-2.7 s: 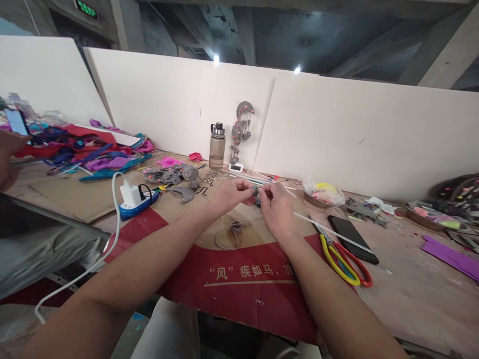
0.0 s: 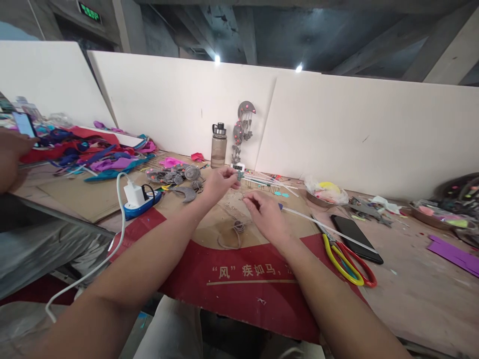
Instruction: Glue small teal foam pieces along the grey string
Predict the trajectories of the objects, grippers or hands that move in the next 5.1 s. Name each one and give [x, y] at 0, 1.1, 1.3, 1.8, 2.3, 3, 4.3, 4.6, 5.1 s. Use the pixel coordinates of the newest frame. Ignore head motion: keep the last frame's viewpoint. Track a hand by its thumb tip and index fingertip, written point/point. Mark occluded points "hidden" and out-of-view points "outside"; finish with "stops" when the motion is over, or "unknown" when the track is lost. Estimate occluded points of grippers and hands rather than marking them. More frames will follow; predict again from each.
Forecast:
blue hot glue gun: [279, 206] [268, 204] [276, 188] [263, 181] [261, 181] [260, 182] [254, 201] stops
small teal foam piece: [239, 176] [224, 159] [231, 167] [235, 172] [238, 175] [238, 172] [250, 182] [255, 184] [254, 185]
left hand: [241, 175]/[237, 176] [225, 159]/[221, 163] [233, 166]/[228, 171] [237, 172]/[232, 176] [240, 174]/[235, 179] [241, 172]/[235, 179] [246, 181]/[246, 182] [249, 185]/[251, 187] [248, 187]/[250, 188]
right hand: [247, 199]/[243, 204] [271, 212]/[271, 214] [275, 200]/[272, 202] [259, 196]/[260, 187] stops

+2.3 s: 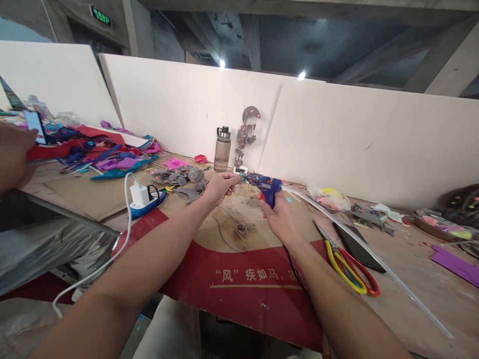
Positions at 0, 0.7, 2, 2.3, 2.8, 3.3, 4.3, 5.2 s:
blue hot glue gun: [266, 185] [265, 186] [260, 205] stops
small teal foam piece: [242, 178] [243, 175] [254, 186] [260, 188] [259, 189] [259, 190] [258, 198] [223, 158]
left hand: [245, 177]/[239, 182] [246, 176]/[239, 182] [251, 185]/[251, 186] [254, 189]/[255, 190] [253, 191]/[254, 192] [255, 192]/[254, 194] [257, 200]/[256, 202] [223, 158]/[219, 162]

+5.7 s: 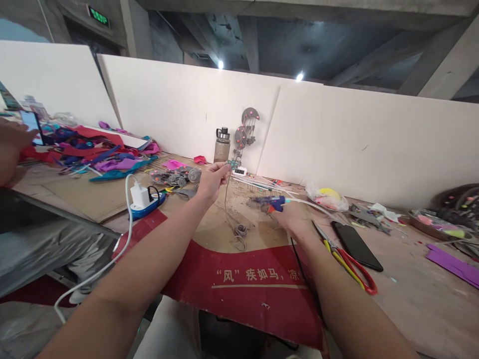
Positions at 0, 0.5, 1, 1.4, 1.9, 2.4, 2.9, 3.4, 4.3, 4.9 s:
blue hot glue gun: [273, 202] [271, 185] [268, 186] [267, 186] [266, 186] [275, 189] [264, 206] stops
small teal foam piece: [233, 165] [238, 172] [242, 175] [242, 174] [242, 174] [241, 173] [256, 186] [258, 189] [261, 194] [260, 193]
left hand: [233, 165]/[228, 169] [241, 173]/[233, 177] [244, 176]/[238, 180] [243, 176]/[238, 180] [244, 176]/[237, 181] [243, 174]/[237, 178] [255, 190]/[251, 190] [260, 193]/[257, 191] [262, 195]/[259, 194] [261, 195]/[257, 195]
right hand: [273, 211]/[275, 215] [265, 198]/[270, 182] [264, 199]/[266, 185] [263, 199]/[267, 187] [262, 200]/[266, 187] [272, 202]/[272, 201] [264, 196]/[269, 194] [262, 195]/[264, 195] [266, 192]/[264, 196] [265, 192]/[264, 197]

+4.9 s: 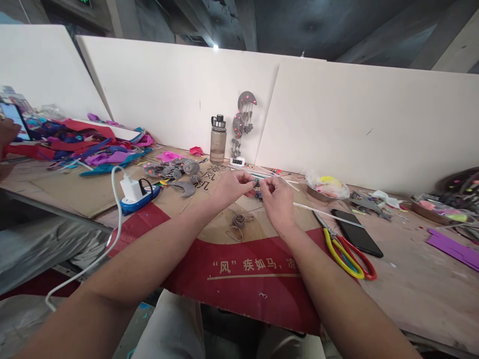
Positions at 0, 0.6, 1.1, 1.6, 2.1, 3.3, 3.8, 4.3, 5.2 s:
blue hot glue gun: [259, 195] [259, 195] [259, 195] [259, 195] [259, 195] [267, 199] [275, 170] [266, 172] [262, 174]
small teal foam piece: [257, 182] [256, 183] [258, 184] [257, 187] [250, 181] [221, 150] [228, 156] [236, 162] [237, 165]
grey string with coiled end: [238, 220] [238, 220] [239, 220] [238, 219] [239, 220] [255, 232] stops
left hand: [258, 184]/[254, 185] [253, 186]/[253, 186] [258, 185]/[257, 188] [258, 190]/[256, 192] [250, 182]/[248, 183] [222, 151]/[218, 154] [231, 158]/[225, 162] [236, 163]/[231, 167] [241, 166]/[233, 170]
right hand: [262, 181]/[261, 186] [261, 183]/[261, 188] [263, 182]/[262, 186] [259, 188]/[258, 191] [258, 189]/[257, 192] [271, 208]/[274, 210] [269, 183]/[273, 171] [263, 188]/[264, 174] [260, 189]/[260, 180]

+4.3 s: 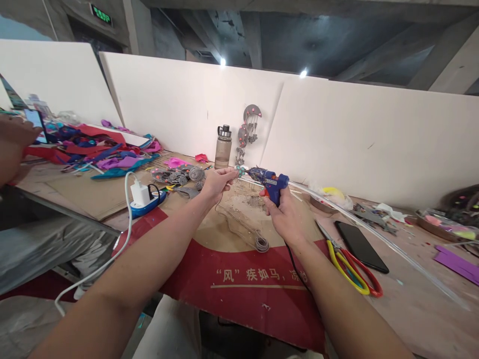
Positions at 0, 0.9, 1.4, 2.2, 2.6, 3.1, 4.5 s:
blue hot glue gun: [271, 182] [267, 184] [267, 184] [275, 183] [272, 208] [260, 204] [260, 204]
small teal foam piece: [241, 172] [243, 174] [243, 172] [240, 170] [245, 173] [260, 184] [259, 188]
left hand: [242, 172]/[236, 175] [246, 175]/[239, 179] [245, 175]/[239, 178] [242, 171]/[236, 174] [246, 175]/[242, 177] [255, 187]/[254, 187] [255, 192]/[253, 196]
right hand: [267, 197]/[268, 184] [264, 198]/[264, 190] [264, 198]/[264, 189] [271, 198]/[270, 193] [279, 207]/[283, 215] [261, 191]/[267, 191] [265, 191]/[265, 198]

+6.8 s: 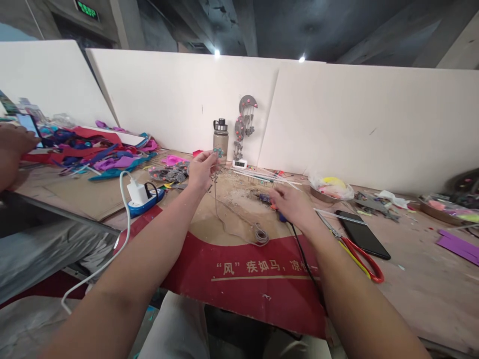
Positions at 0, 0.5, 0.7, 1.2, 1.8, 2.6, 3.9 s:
blue hot glue gun: [267, 200] [275, 186] [277, 181] [275, 177] [271, 177] [268, 179] [272, 177]
small teal foam piece: [219, 154] [227, 158] [229, 161] [235, 166] [235, 166] [239, 169] [235, 164]
left hand: [219, 152]/[215, 157] [228, 157]/[223, 161] [232, 161]/[226, 165] [238, 168]/[231, 171] [238, 167]/[231, 171] [243, 170]/[237, 175] [238, 166]/[232, 170]

